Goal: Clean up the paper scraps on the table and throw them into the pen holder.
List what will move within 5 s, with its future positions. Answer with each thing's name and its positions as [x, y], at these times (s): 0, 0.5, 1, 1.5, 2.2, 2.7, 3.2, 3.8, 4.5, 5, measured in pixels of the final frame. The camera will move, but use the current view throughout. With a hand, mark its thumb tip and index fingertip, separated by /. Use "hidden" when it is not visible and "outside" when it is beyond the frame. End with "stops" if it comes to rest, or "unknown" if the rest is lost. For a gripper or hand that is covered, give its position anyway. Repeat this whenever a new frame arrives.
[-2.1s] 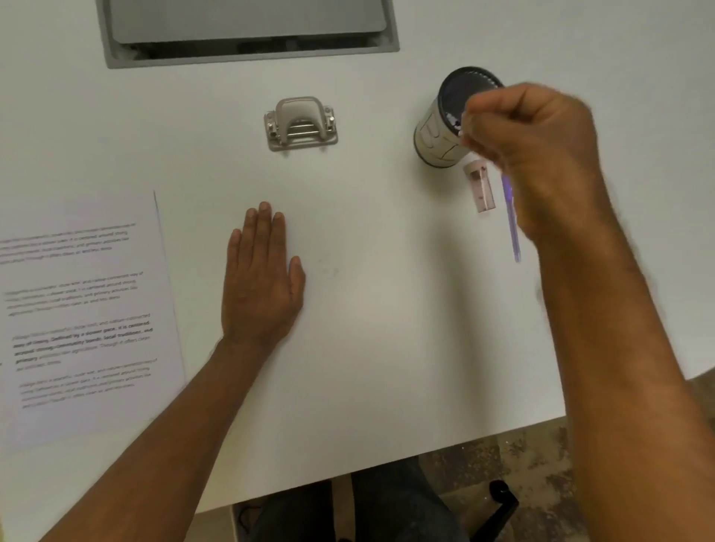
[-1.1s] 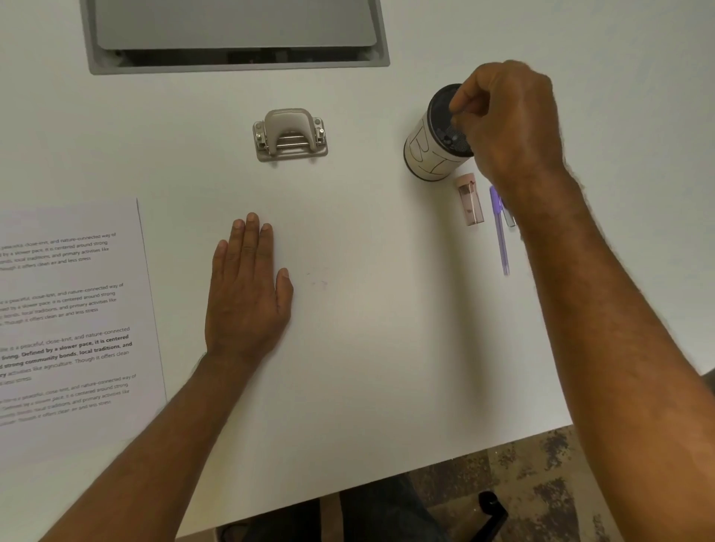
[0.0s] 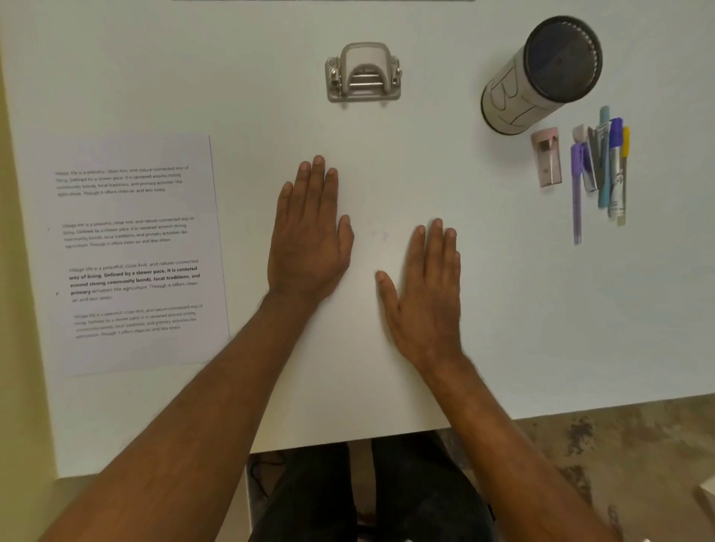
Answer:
pinch of tiny white paper scraps: [380, 235] [380, 235] [380, 235] [380, 235] [380, 235] [370, 223] [368, 226] [487, 150] [565, 52] [570, 53]
right hand: [387, 270]/[426, 231] [388, 270]/[421, 230] [373, 235]/[400, 198] [375, 219]/[378, 211] [381, 221]/[394, 202] [395, 235]/[382, 229] [395, 236]/[381, 236] [486, 156]/[495, 139] [581, 38]/[570, 31] [602, 36]/[583, 22]

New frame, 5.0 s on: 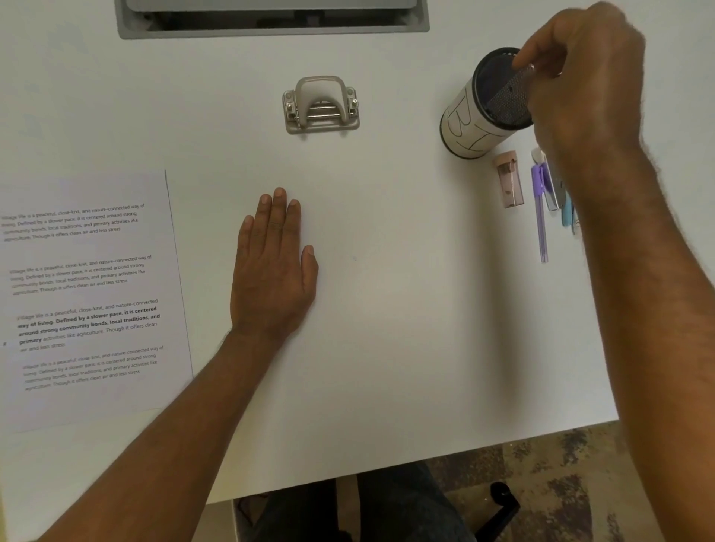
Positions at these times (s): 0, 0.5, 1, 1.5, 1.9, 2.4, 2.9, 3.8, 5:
tiny white paper scrap: [355, 257] [355, 257] [355, 257] [355, 257] [355, 257] [355, 257] [339, 253] [343, 252] hidden
right hand: [543, 67]/[525, 54] [522, 46]/[530, 43] [367, 286]/[390, 247] [342, 284]/[368, 242] [345, 273]/[361, 247] [342, 255]/[347, 253] [347, 255]/[350, 256] [351, 253]/[343, 244] [547, 99]/[536, 101]

